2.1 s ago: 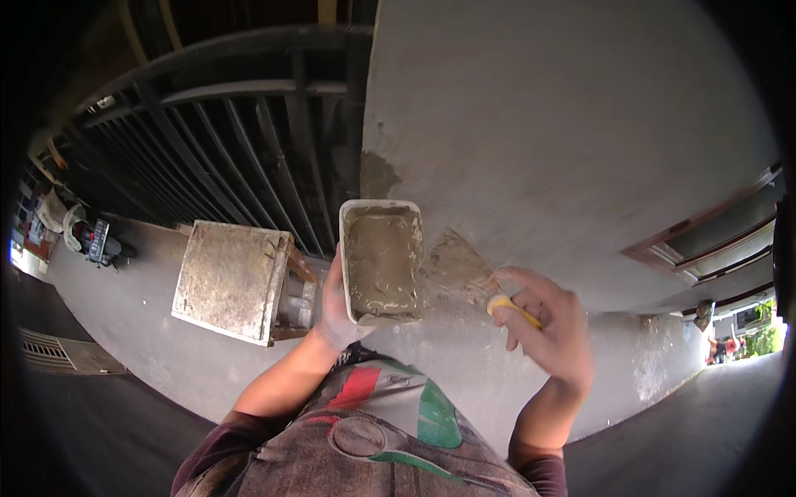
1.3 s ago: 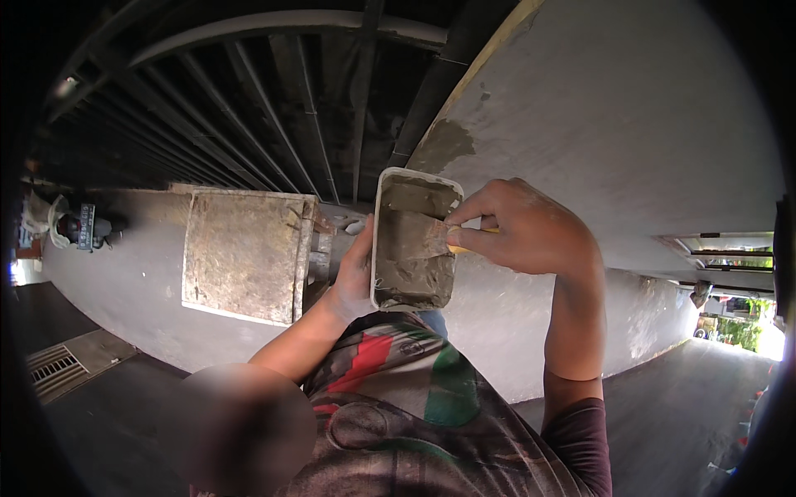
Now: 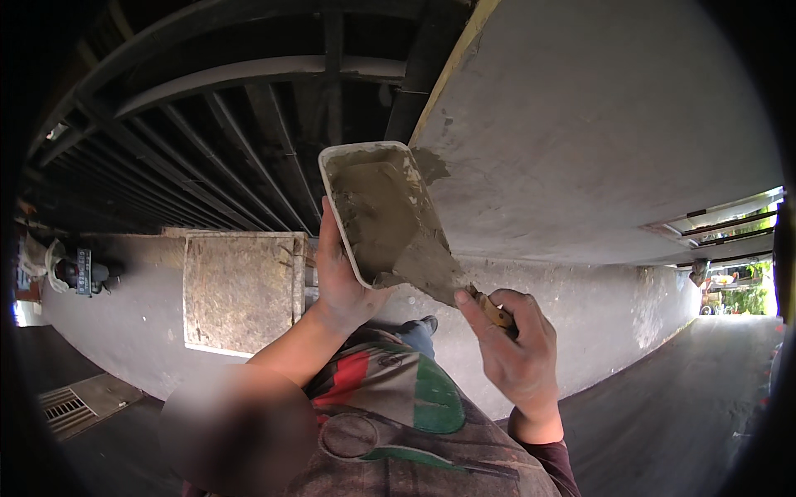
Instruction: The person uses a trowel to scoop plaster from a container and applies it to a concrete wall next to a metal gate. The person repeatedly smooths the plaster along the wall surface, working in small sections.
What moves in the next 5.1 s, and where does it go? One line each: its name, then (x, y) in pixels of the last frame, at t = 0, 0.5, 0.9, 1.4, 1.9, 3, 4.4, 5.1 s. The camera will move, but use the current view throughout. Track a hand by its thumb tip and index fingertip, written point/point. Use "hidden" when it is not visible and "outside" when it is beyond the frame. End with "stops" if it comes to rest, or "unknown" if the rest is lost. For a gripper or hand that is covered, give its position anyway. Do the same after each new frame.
white rectangular plaster container: (381, 214) (348, 193) (338, 188) (340, 214) (352, 217) (344, 206) (365, 239) (322, 251)
yellow-handled putty knife: (455, 287) (425, 282) (483, 262) (443, 259) (437, 267) (466, 278) (529, 209) (522, 142)
left hand: (328, 201)/(386, 180) (295, 199)/(341, 165) (294, 206)/(320, 166) (298, 219)/(338, 188) (311, 222)/(348, 194) (289, 220)/(336, 182) (311, 232)/(363, 208) (281, 252)/(316, 224)
right hand: (484, 329)/(462, 295) (445, 329)/(423, 292) (502, 294)/(496, 250) (471, 277)/(456, 244) (464, 279)/(443, 254) (499, 308)/(488, 266) (532, 241)/(529, 199) (527, 174)/(522, 137)

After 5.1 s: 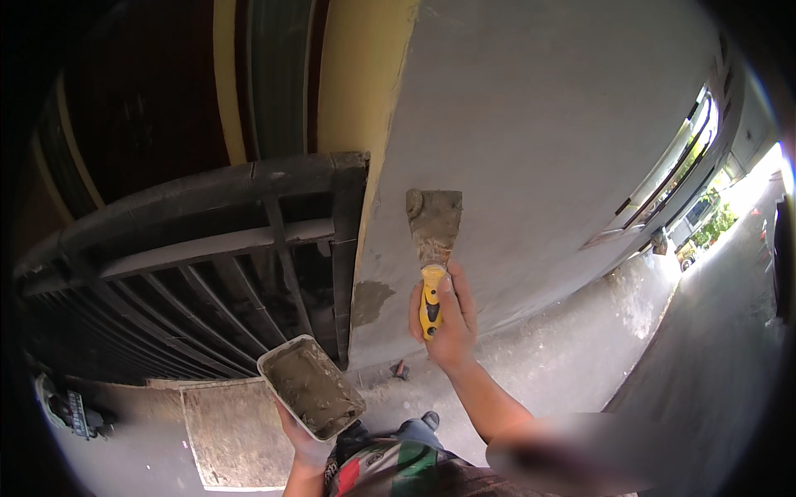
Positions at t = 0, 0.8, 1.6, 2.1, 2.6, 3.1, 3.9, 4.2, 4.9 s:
white rectangular plaster container: (311, 386) (310, 387) (327, 384) (328, 379) (327, 379) (324, 379) (327, 387) stops
yellow-handled putty knife: (433, 258) (430, 229) (434, 234) (416, 223) (412, 233) (434, 238) (395, 258) (413, 288) (422, 247)
left hand: (279, 394)/(299, 366) (295, 396)/(294, 369) (293, 388)/(317, 367) (294, 381)/(323, 361) (294, 378)/(323, 360) (294, 379)/(318, 361) (293, 385)/(323, 367) stops
right hand: (444, 282)/(432, 254) (452, 238)/(428, 230) (462, 241)/(432, 235) (455, 264)/(414, 227) (448, 281)/(416, 236) (441, 270)/(429, 236) (389, 285)/(393, 255) (408, 312)/(415, 280) (422, 288)/(428, 242)

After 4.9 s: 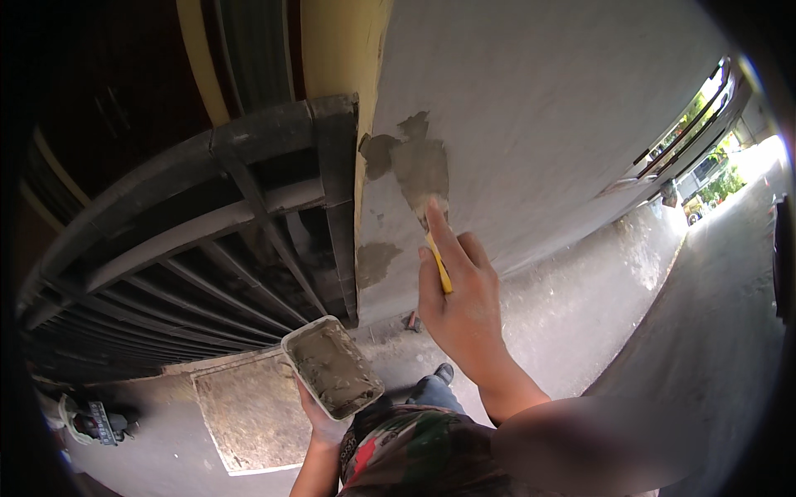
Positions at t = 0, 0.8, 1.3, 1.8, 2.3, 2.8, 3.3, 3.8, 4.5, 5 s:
white rectangular plaster container: (332, 368) (335, 368) (338, 365) (341, 357) (332, 324) (312, 358) (329, 397) (324, 371) (340, 355) (347, 355)
yellow-handled putty knife: (429, 209) (403, 193) (393, 214) (445, 315) (411, 383) (486, 330) (439, 234) (360, 109) (328, 179) (397, 121)
left hand: (298, 371)/(325, 344) (298, 372)/(329, 343) (302, 371)/(333, 342) (305, 370)/(327, 338) (284, 348)/(314, 308) (285, 391)/(296, 345) (306, 405)/(318, 370) (287, 375)/(320, 337) (301, 361)/(335, 326) (311, 355)/(342, 325)
right hand: (432, 258)/(436, 202) (395, 235)/(405, 186) (391, 258)/(396, 215) (452, 353)/(441, 317) (424, 408)/(413, 386) (492, 359)/(495, 322) (534, 254)/(473, 223) (435, 77)/(377, 80) (364, 152)/(353, 156) (488, 80)/(378, 78)

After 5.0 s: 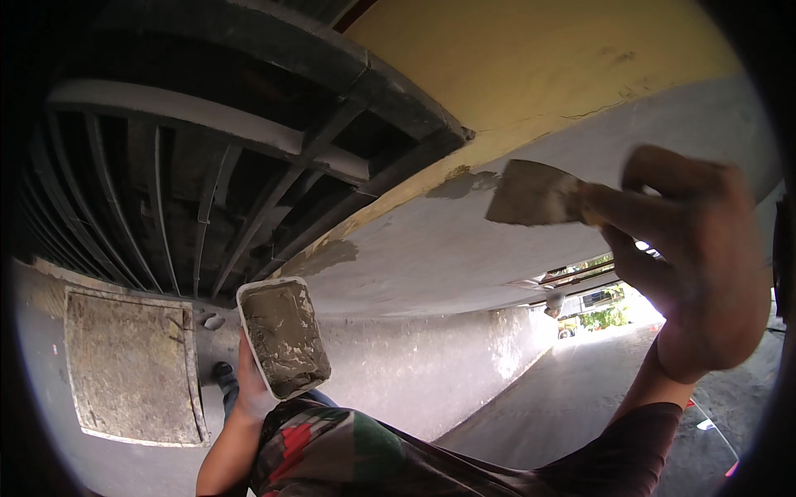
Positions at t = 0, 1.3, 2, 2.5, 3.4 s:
white rectangular plaster container: (284, 338) (412, 351) (451, 402) (440, 408) (429, 404)
yellow-handled putty knife: (575, 201) (474, 411) (507, 424) (504, 431) (487, 423)
left hand: (244, 326)/(286, 305) (384, 384)/(390, 324) (433, 434)/(450, 380) (419, 436)/(438, 391) (400, 420)/(428, 385)
right hand: (623, 222)/(596, 187) (459, 434)/(479, 417) (507, 440)/(511, 422) (518, 435)/(510, 425) (479, 439)/(495, 414)

